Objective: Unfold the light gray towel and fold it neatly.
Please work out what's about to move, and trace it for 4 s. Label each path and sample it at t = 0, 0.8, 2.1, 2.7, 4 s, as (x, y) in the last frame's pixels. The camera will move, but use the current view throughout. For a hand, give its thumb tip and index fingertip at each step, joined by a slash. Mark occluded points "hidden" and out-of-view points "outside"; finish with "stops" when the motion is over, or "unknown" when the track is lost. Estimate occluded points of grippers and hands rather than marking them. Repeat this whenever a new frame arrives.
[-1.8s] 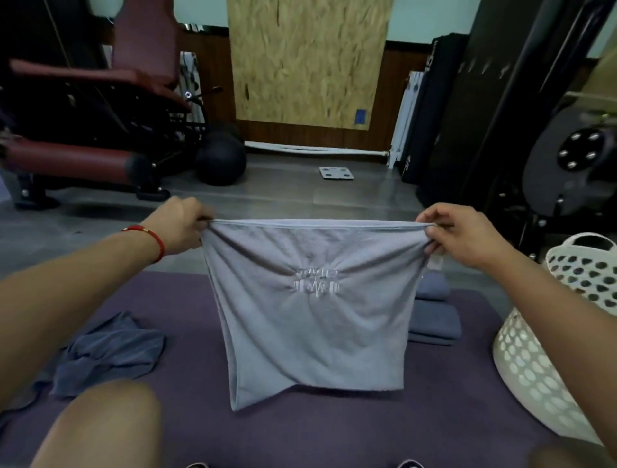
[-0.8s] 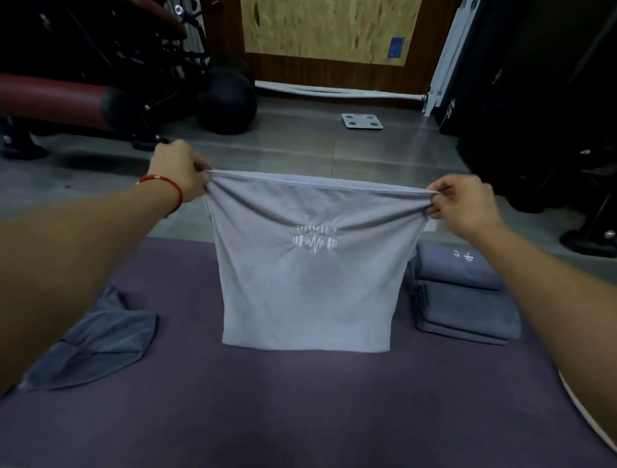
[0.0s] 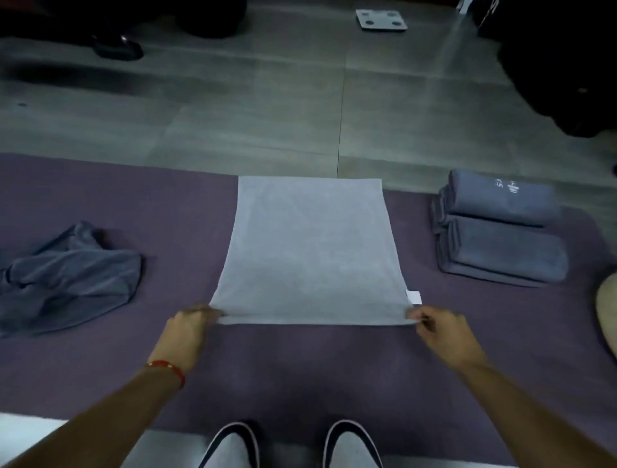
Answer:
light gray towel: (311, 253) (315, 288) (324, 293) (320, 281) (315, 286)
left hand: (193, 334)/(220, 316) (261, 253)/(259, 234) (240, 239)/(228, 236) (245, 244)/(253, 239) (229, 261)/(225, 264)
right hand: (423, 328)/(408, 318) (366, 264)/(367, 246) (292, 248)/(292, 228) (247, 218)/(246, 197) (235, 219)/(231, 213)

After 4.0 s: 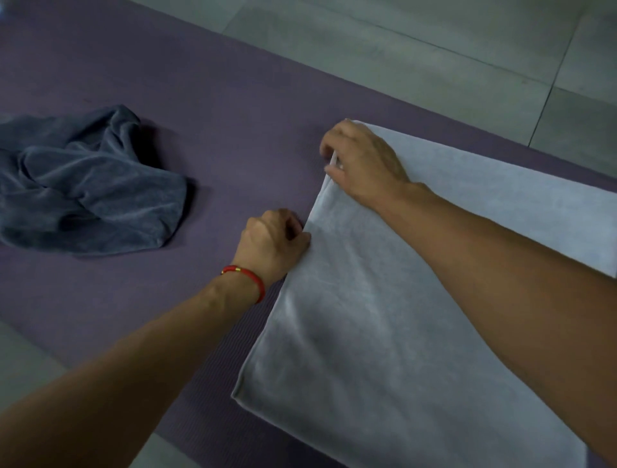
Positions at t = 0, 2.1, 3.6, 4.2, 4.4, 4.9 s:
light gray towel: (424, 318) hidden (405, 383) (405, 383) (404, 381) (420, 349)

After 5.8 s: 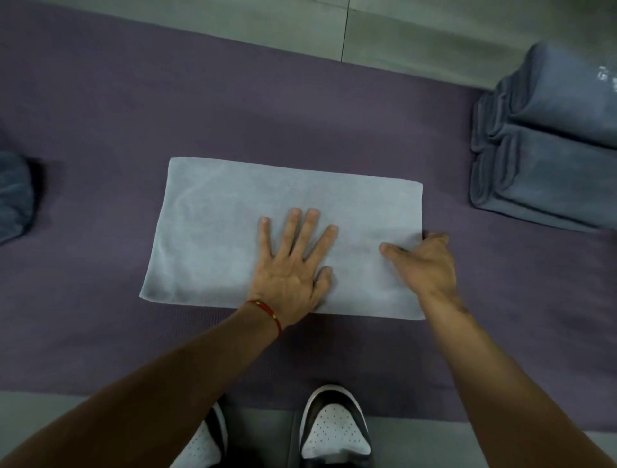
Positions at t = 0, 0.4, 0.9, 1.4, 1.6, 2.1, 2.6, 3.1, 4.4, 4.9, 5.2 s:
light gray towel: (287, 236) (288, 235) (229, 223) (225, 236) (226, 235) (250, 233) (298, 243) (293, 240) (293, 279) (292, 317) (293, 299)
left hand: (328, 267)/(329, 224) (332, 275)/(334, 234) (167, 244)/(174, 238) (156, 270)/(152, 258) (165, 268)/(148, 252) (190, 250)/(183, 234) (281, 230)/(280, 188) (283, 226)/(279, 183) (240, 335)/(257, 304) (221, 315)/(218, 306) (223, 269)/(214, 273)
right hand: (384, 244)/(419, 243) (386, 240)/(388, 229) (171, 208)/(186, 207) (245, 187)/(245, 157) (255, 174)/(264, 153) (300, 193)/(309, 197) (319, 217)/(328, 176) (306, 235)/(312, 192) (363, 331)/(341, 296) (362, 306)/(364, 294) (353, 272)/(365, 272)

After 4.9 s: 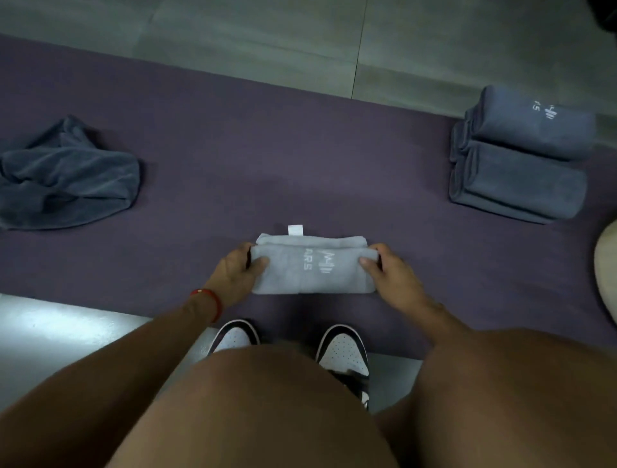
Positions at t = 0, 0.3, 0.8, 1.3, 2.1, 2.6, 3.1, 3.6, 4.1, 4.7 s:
light gray towel: (313, 265) (313, 257) (307, 256) (317, 258) (406, 258) outside (554, 166) (523, 167) (513, 162) (513, 162)
left hand: (265, 258)/(261, 256) (265, 232)/(257, 237) (263, 230)/(255, 229) (286, 244)/(288, 225) (346, 246)/(350, 245) outside (536, 123)/(532, 131) (504, 124)/(483, 131) (518, 160)/(519, 131) (524, 152)/(531, 120)
right hand: (363, 258)/(365, 254) (357, 238)/(367, 243) (321, 249)/(323, 225) (347, 241)/(357, 224) (473, 274)/(458, 264) outside outside/(609, 169) (600, 164)/(606, 166) (540, 168)/(553, 147) (551, 156)/(561, 128)

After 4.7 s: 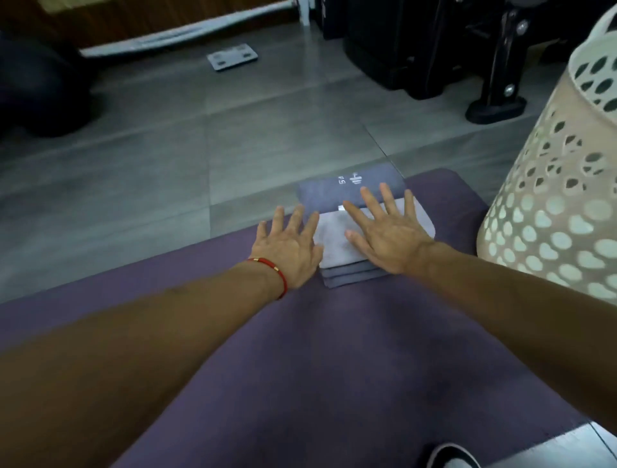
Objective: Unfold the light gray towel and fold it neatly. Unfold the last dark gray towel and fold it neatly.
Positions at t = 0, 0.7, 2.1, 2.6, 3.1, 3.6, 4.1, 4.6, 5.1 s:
dark gray towel: outside outside outside (81, 428) (125, 400) (148, 411) (123, 419) (34, 284) (120, 336)
left hand: (320, 243)/(314, 212) outside outside outside outside outside outside outside outside
right hand: (349, 231)/(349, 202) outside outside outside (256, 383)/(260, 377) (257, 284)/(260, 284) (204, 263)/(213, 280) (156, 165)/(149, 154) (240, 339)/(228, 329)

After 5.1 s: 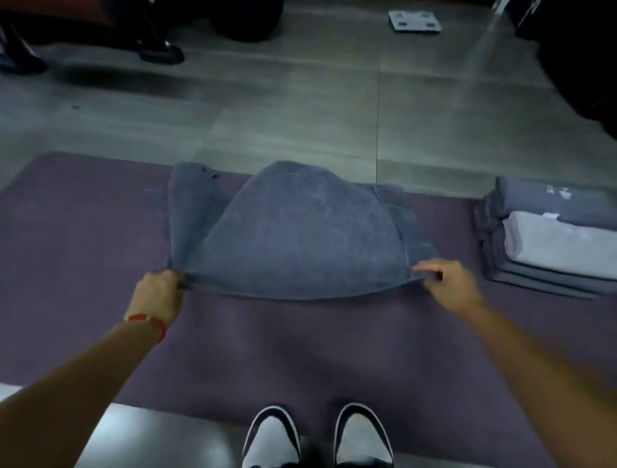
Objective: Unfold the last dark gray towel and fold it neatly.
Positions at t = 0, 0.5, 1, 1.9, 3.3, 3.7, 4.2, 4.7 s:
dark gray towel: (299, 236) (290, 255) (314, 283) (338, 310) (324, 284) (324, 284) (313, 276) (285, 269)
left hand: (172, 294)/(180, 286) (299, 329)/(300, 311) (307, 374)/(307, 366) (401, 239)/(396, 238) (318, 299)/(335, 279) (180, 333)/(172, 291) (170, 276)/(163, 268) (126, 243)/(136, 251)
right hand: (426, 285)/(416, 272) (423, 307)/(434, 305) (449, 379)/(454, 378) (410, 272)/(405, 271) (409, 323)/(426, 299) (347, 308)/(355, 287) (194, 268)/(194, 249) (149, 246)/(145, 241)

